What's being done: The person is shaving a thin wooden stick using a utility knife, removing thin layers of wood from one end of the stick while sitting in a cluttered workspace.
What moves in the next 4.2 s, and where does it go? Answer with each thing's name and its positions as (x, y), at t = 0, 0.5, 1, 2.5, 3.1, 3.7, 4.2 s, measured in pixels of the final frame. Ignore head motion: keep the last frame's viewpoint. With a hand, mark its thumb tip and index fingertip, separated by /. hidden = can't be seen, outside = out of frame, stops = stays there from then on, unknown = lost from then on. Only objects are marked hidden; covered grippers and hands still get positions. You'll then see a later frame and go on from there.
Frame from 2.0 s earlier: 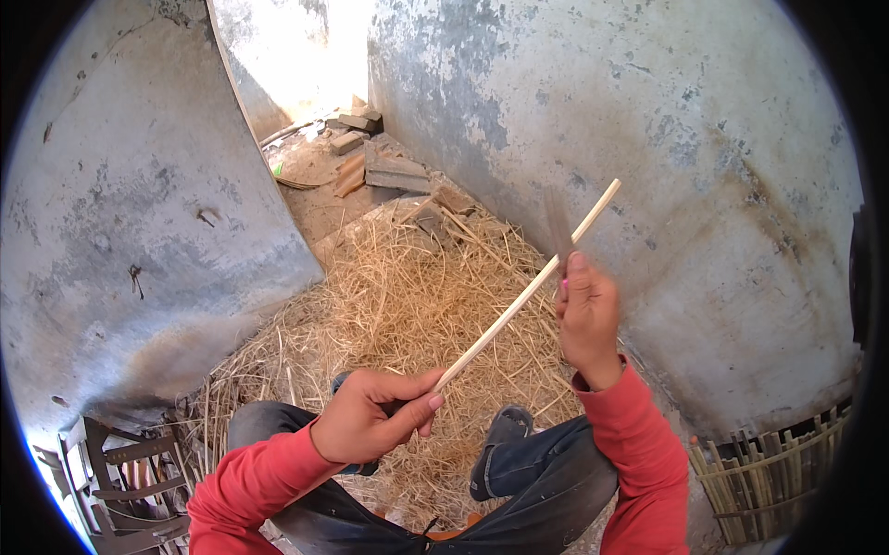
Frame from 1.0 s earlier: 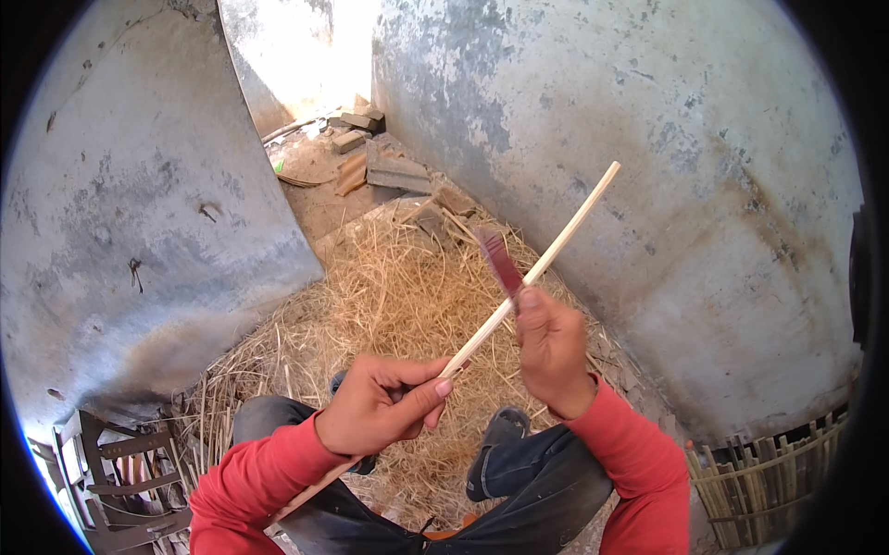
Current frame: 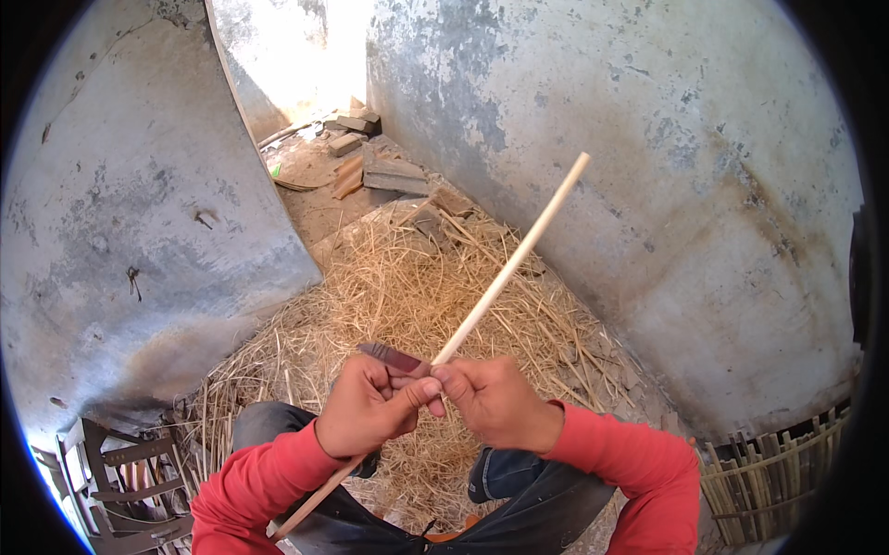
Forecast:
thin wooden stick: (449, 350) (455, 344) (481, 332) (489, 330) (484, 338) (497, 323) (482, 328)
knife with pink handle: (417, 368) (476, 338) (537, 270) (459, 342) (492, 313) (479, 331) (527, 280)
left hand: (438, 387)/(444, 384) (443, 388)/(443, 350) (439, 412)/(455, 378) (439, 400)/(457, 367) (438, 405)/(456, 374) (439, 402)/(457, 369) (433, 395)/(455, 371)
right hand: (444, 367)/(441, 386) (449, 368)/(442, 360) (538, 293)/(527, 311) (475, 348)/(469, 360) (506, 322)/(503, 345) (484, 346)/(488, 387) (539, 291)/(534, 312)

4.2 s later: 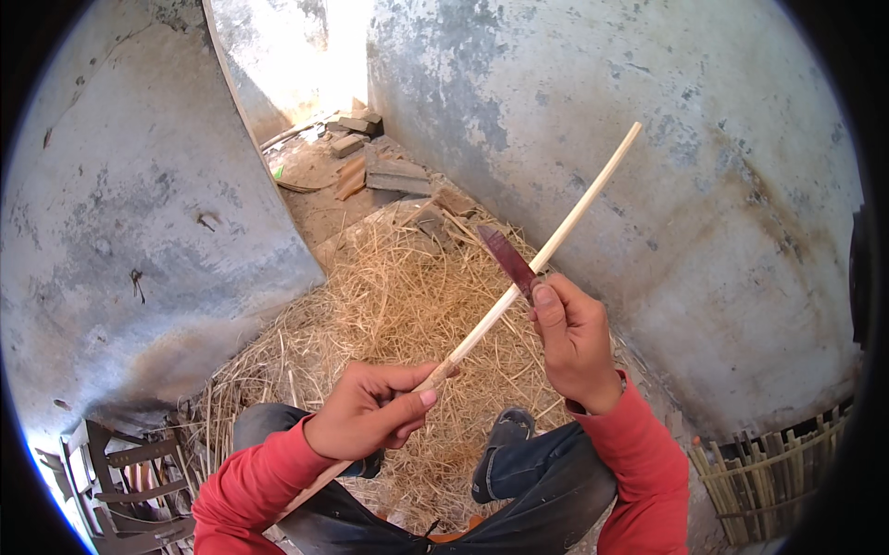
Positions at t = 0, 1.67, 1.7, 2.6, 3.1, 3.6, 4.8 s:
thin wooden stick: (482, 329) (463, 349) (463, 350) (443, 327) (457, 344) (464, 332) (424, 337)
knife with pink handle: (526, 280) (483, 344) (483, 345) (474, 323) (474, 342) (463, 358) (652, 188)
left hand: (434, 396)/(456, 371) (440, 395)/(453, 363) (441, 395)/(453, 364) (414, 384)/(427, 353) (416, 406)/(430, 376) (411, 405)/(432, 380) (364, 427)/(389, 409)
right hand: (539, 291)/(535, 312) (461, 370)/(463, 365) (462, 372)/(464, 367) (473, 338)/(488, 349) (474, 359)/(495, 365) (467, 372)/(498, 375) (653, 183)/(650, 215)

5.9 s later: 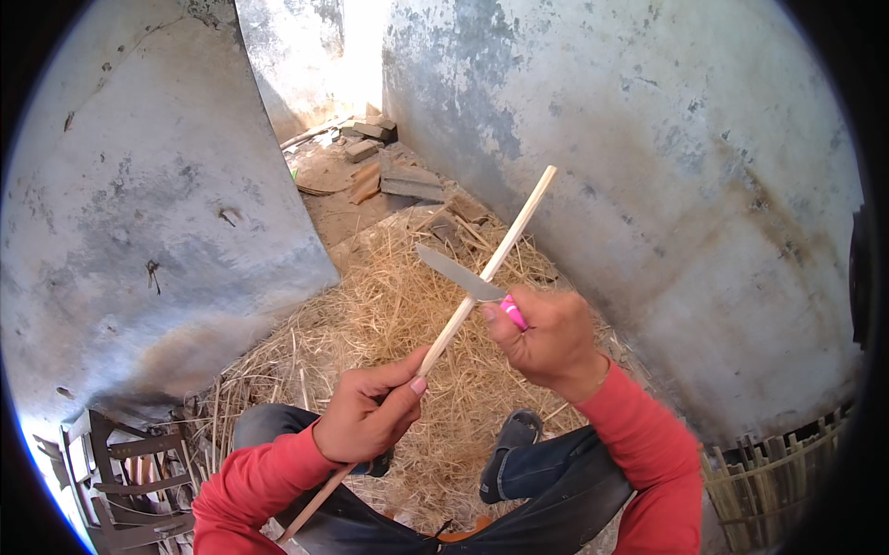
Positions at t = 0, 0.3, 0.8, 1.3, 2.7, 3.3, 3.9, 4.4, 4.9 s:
thin wooden stick: (433, 354) (431, 352) (441, 351) (432, 354) (414, 355) (437, 358) (431, 389) (402, 381) (388, 378)
knife with pink handle: (493, 293) (505, 272) (619, 212) (512, 259) (511, 242) (567, 232) (521, 291) (486, 289) (559, 236)
left hand: (421, 389)/(437, 349) (414, 387)/(432, 352) (408, 398)/(435, 375) (411, 388)/(438, 360) (401, 383)/(420, 356) (408, 395)/(432, 371) (441, 386)/(456, 387) (408, 379)/(428, 358) (392, 381)/(414, 365)
right hand: (486, 310)/(519, 324) (499, 285)/(529, 299) (618, 213)/(614, 238) (513, 269)/(531, 291) (507, 256)/(533, 272) (545, 239)/(566, 277) (471, 336)/(505, 335) (484, 302)/(521, 312) (555, 225)/(564, 264)

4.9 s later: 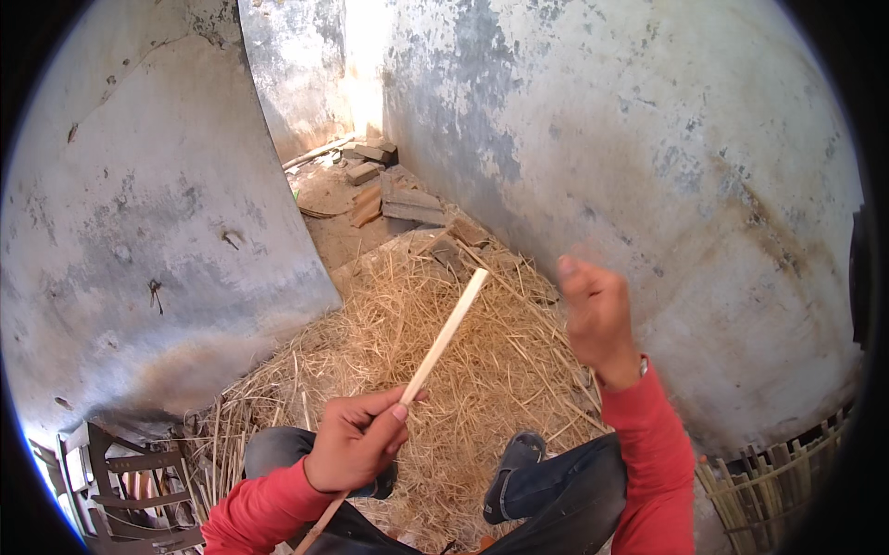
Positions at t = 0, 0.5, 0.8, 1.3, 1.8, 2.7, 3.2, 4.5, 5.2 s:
thin wooden stick: (400, 407) (412, 418) (412, 412) (414, 408) (413, 411) (409, 424) (404, 411) (470, 380) (456, 376)
knife with pink handle: (567, 268) (540, 256) (567, 273) (507, 299) (467, 368) (554, 267) (492, 319) (580, 251) (555, 268)
left hand: (404, 410)/(425, 394) (407, 424)/(433, 413) (419, 416)/(437, 403) (417, 414)/(434, 396) (411, 424)/(433, 405) (408, 429)/(429, 424) (395, 411)/(429, 416) (431, 435)/(452, 416) (419, 436)/(436, 413)
right hand: (563, 258)/(571, 295) (536, 263)/(548, 286) (563, 272)/(558, 297) (503, 310)/(532, 320) (471, 372)/(505, 378) (548, 281)/(563, 304) (487, 330)/(513, 340) (587, 267)/(573, 294) (546, 281)/(559, 302)

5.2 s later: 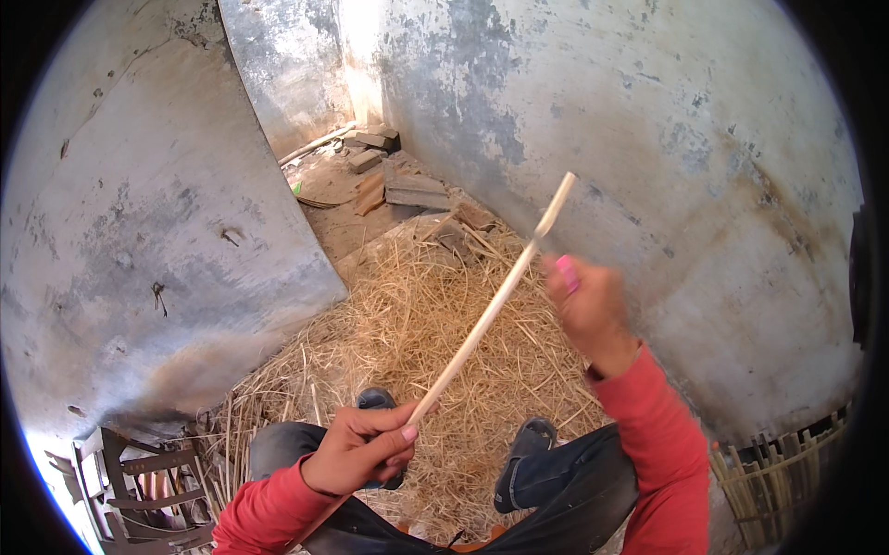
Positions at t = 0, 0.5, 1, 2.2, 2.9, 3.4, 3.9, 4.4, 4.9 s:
thin wooden stick: (451, 370) (453, 354) (458, 359) (460, 369) (457, 372) (469, 378) (477, 378) (474, 384) (454, 399)
knife with pink handle: (553, 253) (458, 372) (473, 358) (451, 389) (610, 239) (576, 264) (619, 235) (610, 241) (484, 354)
left hand: (413, 433)/(432, 408) (411, 424)/(433, 397) (412, 429)/(433, 402) (424, 428)/(438, 399) (420, 436)/(435, 411) (427, 440)/(446, 412) (416, 445)/(436, 421) (430, 441)/(448, 433) (454, 418)/(468, 394)
right hand: (544, 267)/(560, 288) (461, 391)/(491, 385) (484, 365)/(503, 369) (457, 397)/(488, 395) (599, 219)/(606, 255) (573, 272)/(573, 290) (613, 228)/(613, 259) (564, 263)/(564, 269) (479, 377)/(500, 362)

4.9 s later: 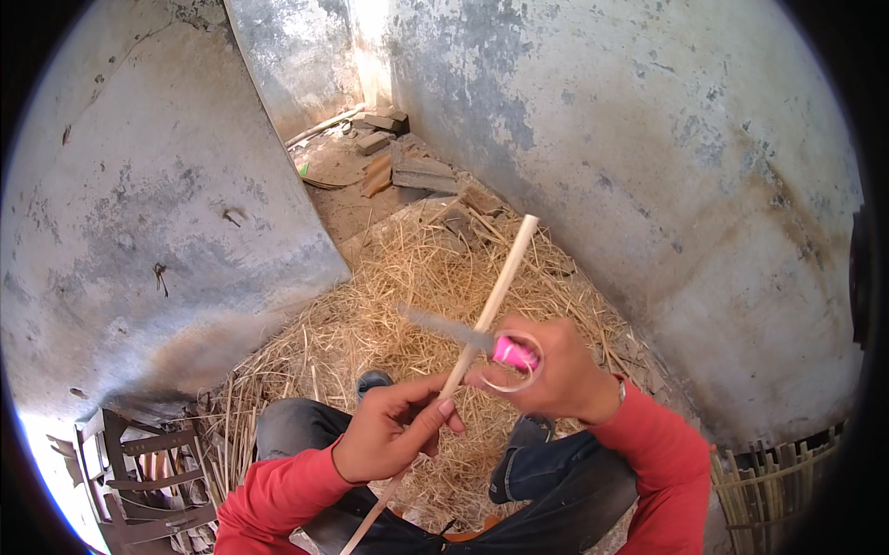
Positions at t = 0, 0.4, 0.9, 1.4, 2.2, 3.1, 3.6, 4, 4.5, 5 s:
thin wooden stick: (450, 387) (427, 394) (436, 402) (485, 373) (459, 359) (429, 350) (442, 343) (439, 348) (446, 363) (463, 372)
knife with pink handle: (483, 341) (525, 268) (529, 296) (636, 230) (561, 256) (597, 226) (448, 363) (504, 289) (571, 217) (644, 204)
left hand: (449, 407)/(465, 383) (427, 408)/(444, 386) (442, 412)/(449, 376) (439, 415)/(465, 413) (407, 396)/(434, 412) (395, 387)/(419, 413) (422, 391)/(447, 384) (416, 404)/(432, 367) (425, 408)/(444, 375) (415, 434)/(438, 400)
right hand: (476, 365)/(499, 351) (526, 280)/(541, 297) (494, 323)/(495, 331) (593, 239)/(591, 258) (551, 266)/(566, 283) (595, 248)/(603, 266) (455, 378)/(486, 367) (505, 306)/(525, 316) (572, 233)/(589, 250) (646, 206)/(641, 235)

